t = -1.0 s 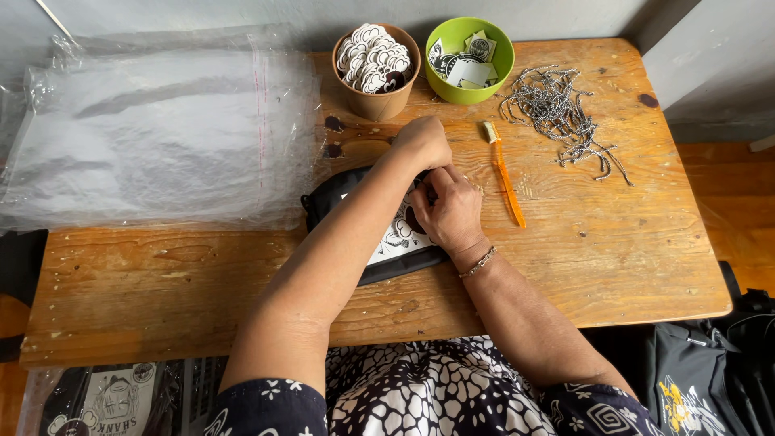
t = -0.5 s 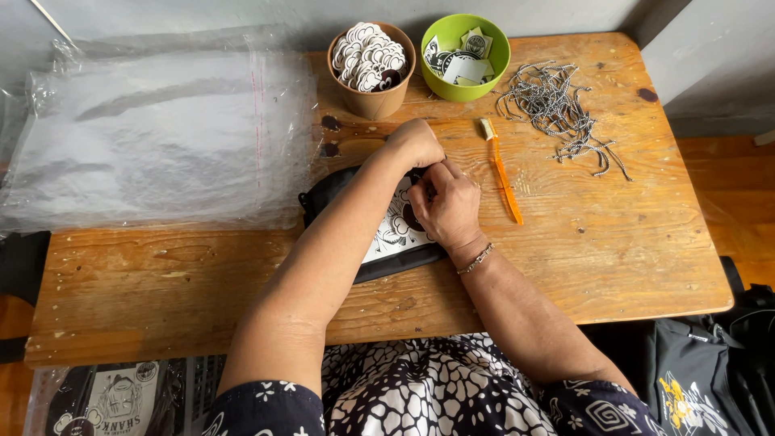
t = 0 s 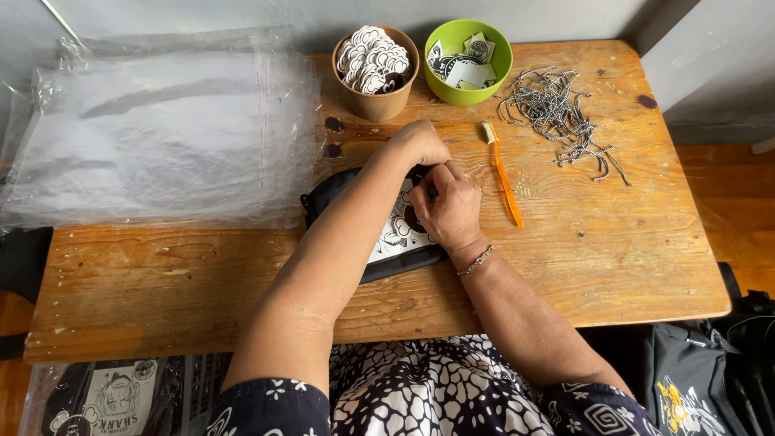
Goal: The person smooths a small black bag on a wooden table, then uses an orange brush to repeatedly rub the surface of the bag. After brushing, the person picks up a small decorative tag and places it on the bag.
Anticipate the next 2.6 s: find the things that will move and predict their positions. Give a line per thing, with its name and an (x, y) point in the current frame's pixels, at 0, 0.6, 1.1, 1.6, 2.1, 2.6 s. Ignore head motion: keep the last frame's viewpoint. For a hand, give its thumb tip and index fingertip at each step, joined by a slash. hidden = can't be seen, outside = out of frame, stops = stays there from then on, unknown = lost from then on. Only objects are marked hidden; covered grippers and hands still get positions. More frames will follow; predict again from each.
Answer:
small black bag with white printed patch: (381, 226) (380, 228) (382, 232) (382, 234) (387, 235) (394, 244)
left hand: (442, 167)/(431, 151) (438, 156)/(445, 160) (436, 164)/(449, 170) (433, 163)/(446, 172) (431, 166)/(452, 158) (433, 174)/(442, 176)
right hand: (420, 185)/(429, 185) (419, 184)/(426, 188) (417, 188)/(425, 192) (414, 191)/(423, 196) (438, 178)/(437, 179) (451, 171)/(445, 177)

